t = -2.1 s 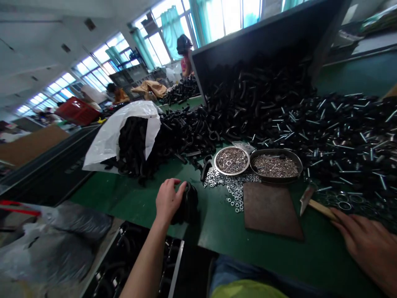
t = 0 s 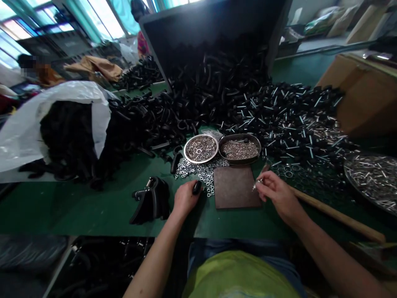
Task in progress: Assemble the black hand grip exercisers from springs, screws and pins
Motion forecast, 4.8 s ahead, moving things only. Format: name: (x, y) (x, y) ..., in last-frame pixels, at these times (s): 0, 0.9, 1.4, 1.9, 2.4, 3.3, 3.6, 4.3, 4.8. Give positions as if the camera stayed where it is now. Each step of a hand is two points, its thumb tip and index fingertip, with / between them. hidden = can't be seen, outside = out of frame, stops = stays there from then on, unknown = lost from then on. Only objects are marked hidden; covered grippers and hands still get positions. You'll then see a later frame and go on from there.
black slotted grip handle: (196, 188) (208, 203) (198, 193) (202, 192) (209, 206) (229, 202) (236, 214) (239, 213) (230, 214)
silver coil spring: (257, 185) (251, 183) (260, 170) (252, 191) (237, 200) (239, 195) (248, 202) (243, 188) (236, 189)
left hand: (201, 188)/(198, 190) (220, 200)/(220, 199) (204, 188)/(202, 190) (206, 189)/(207, 187) (231, 204)/(231, 202) (248, 208)/(244, 200) (245, 210)/(249, 219) (237, 189)/(248, 205) (233, 194)/(240, 206)
right hand: (256, 184)/(259, 182) (249, 185)/(249, 181) (260, 171)/(258, 169) (252, 191)/(250, 188) (235, 202)/(234, 198) (237, 199)/(232, 194) (266, 181)/(261, 182) (243, 196)/(241, 196) (280, 159)/(286, 159)

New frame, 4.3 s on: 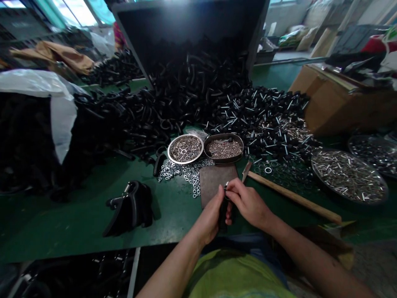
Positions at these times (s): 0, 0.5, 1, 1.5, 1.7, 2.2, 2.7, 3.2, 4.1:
black slotted grip handle: (223, 210) (214, 212) (208, 207) (205, 203) (205, 203) (206, 204) (202, 202) (207, 191) (212, 193)
silver coil spring: (226, 185) (220, 187) (204, 183) (199, 183) (198, 183) (199, 184) (197, 182) (209, 172) hidden
adjustment screw with black knob: hidden hidden (249, 163) (215, 192) (214, 192) (216, 195) (211, 193) (216, 189) (214, 197)
left hand: (221, 187)/(232, 202) (218, 192)/(224, 203) (204, 185)/(210, 193) (203, 189)/(205, 191) (203, 190)/(203, 191) (204, 190)/(207, 193) (201, 188)/(203, 193) (220, 195)/(203, 182) (219, 201)/(209, 188)
right hand: (227, 193)/(225, 193) (260, 156)/(265, 157) (251, 164)/(249, 157) (217, 194)/(214, 192) (218, 196)/(213, 196) (216, 186)/(209, 189) (214, 189)/(208, 185) (215, 182)/(213, 186) (172, 156)/(171, 156)

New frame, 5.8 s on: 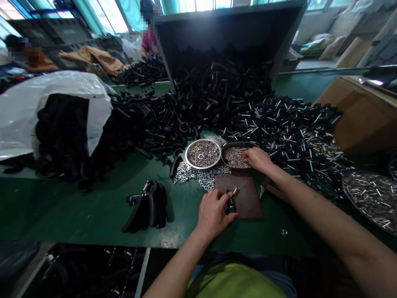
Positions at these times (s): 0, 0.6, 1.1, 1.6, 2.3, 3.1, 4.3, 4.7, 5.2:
wooden-handled hammer: (282, 197) (282, 197) (282, 197) (282, 197) (282, 197) (282, 197) (282, 197) (309, 213) (288, 198)
black slotted grip handle: (229, 205) (229, 204) (227, 203) (228, 203) (229, 206) (218, 204) (225, 195) (228, 204) (229, 204)
silver coil spring: (236, 191) (235, 191) hidden hidden (236, 190) (217, 181) (231, 183) (239, 194) (239, 194)
adjustment screw with black knob: (232, 209) (232, 208) (231, 208) (231, 207) (232, 209) (209, 190) hidden (233, 209) (232, 207)
left hand: (235, 216)/(232, 194) (235, 215)/(229, 192) (234, 215)/(227, 190) (234, 215)/(227, 189) (235, 214)/(233, 190) (207, 186)/(218, 191) (233, 200)/(230, 186) (236, 216)/(229, 193) (236, 217)/(229, 197)
right hand: (245, 160)/(245, 161) (251, 179)/(250, 182) (228, 191)/(229, 194) (230, 189)/(231, 192) (232, 157)/(230, 158) (230, 178)/(231, 178) (234, 193)/(235, 195) (266, 193)/(269, 191) (277, 195)/(268, 186)

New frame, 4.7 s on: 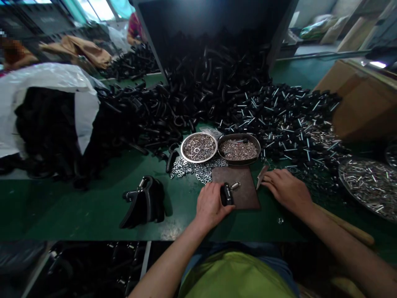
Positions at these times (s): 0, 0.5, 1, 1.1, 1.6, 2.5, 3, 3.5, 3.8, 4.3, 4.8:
wooden-handled hammer: (304, 201) (283, 187) (271, 206) (281, 201) (310, 201) stops
black slotted grip handle: (225, 196) (225, 195) (226, 197) (225, 195) (238, 197) (237, 215) (235, 224) (238, 230) (239, 232) (239, 210) (239, 208)
black hooked grip handle: (171, 161) (171, 161) (171, 161) (171, 161) (171, 161) (211, 201) (215, 204) (219, 208) (218, 212) (226, 200) (220, 204)
silver coil spring: (235, 186) (235, 185) (235, 184) (234, 184) (245, 173) (233, 179) (232, 184) (232, 192) (233, 198) (234, 190) (227, 184)
adjustment screw with black knob: (230, 200) (229, 199) (230, 200) (229, 198) hidden hidden (246, 198) hidden hidden hidden (241, 190)
left hand: (232, 207)/(226, 186) (233, 208)/(225, 189) (233, 208)/(226, 189) (233, 207)/(224, 189) (229, 191)/(228, 178) (231, 205)/(220, 190) (237, 203)/(226, 188) (238, 218)/(219, 184) (237, 222)/(217, 192) (241, 210)/(229, 183) (186, 151)/(187, 150)
right hand: (263, 184)/(265, 181) (273, 186)/(264, 177) (254, 195)/(245, 185) (261, 191)/(255, 179) (239, 187)/(234, 180) (238, 189)/(232, 192) (241, 204)/(234, 197) (227, 198)/(230, 205) (228, 205)/(233, 211) (230, 194)/(233, 197) (217, 142)/(216, 145)

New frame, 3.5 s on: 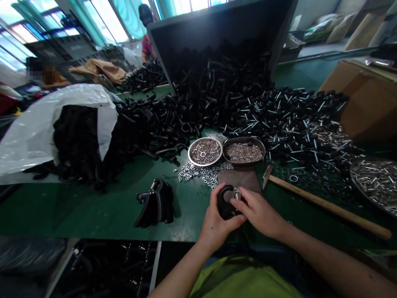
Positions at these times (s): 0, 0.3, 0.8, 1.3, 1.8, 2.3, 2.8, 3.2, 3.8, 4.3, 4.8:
wooden-handled hammer: (316, 199) (316, 199) (316, 199) (316, 199) (316, 199) (316, 199) (316, 199) (316, 199) (316, 199) (306, 198) (275, 192)
black slotted grip handle: (244, 230) (245, 232) (245, 212) stops
black hooked grip handle: (225, 209) (225, 213) (232, 201) (227, 206) (227, 206) (227, 206) (227, 206) (227, 206) (228, 206) (228, 202) (227, 202)
silver coil spring: (237, 194) (238, 199) (239, 192) (233, 186) stops
left hand: (243, 218)/(224, 185) (243, 222)/(222, 192) (246, 211)/(234, 185) (192, 155)/(193, 154) (191, 154)/(191, 153) (191, 149)/(192, 149) (208, 175)/(208, 174) (219, 186)/(215, 192) (234, 192)/(229, 193) (233, 205)/(234, 192) (226, 211)/(232, 191)
right hand: (232, 199)/(236, 205) (233, 205)/(239, 211) (235, 195)/(239, 198) (222, 145)/(221, 148) (217, 144)/(217, 144) (218, 146)/(218, 146) (218, 148)/(218, 148) (219, 147)/(216, 144) (230, 177)/(230, 180) (267, 184)/(267, 176) (263, 185)/(254, 175)

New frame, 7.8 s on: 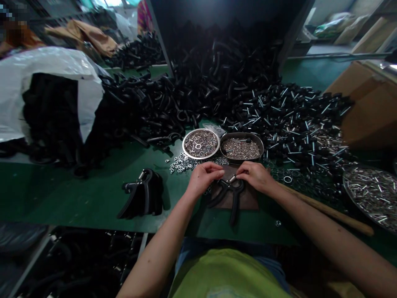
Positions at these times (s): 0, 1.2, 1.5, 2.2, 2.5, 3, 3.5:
wooden-handled hammer: (310, 201) (305, 198) (306, 199) (292, 196) (291, 204) (305, 208) (307, 202)
left hand: (225, 173)/(222, 170) (236, 190)/(231, 188) stops
right hand: (238, 176)/(237, 177) (283, 192)/(283, 185) (285, 193)/(286, 188) (273, 185)/(263, 170) (265, 187)/(256, 176) (275, 191)/(265, 179) (278, 192)/(268, 180)

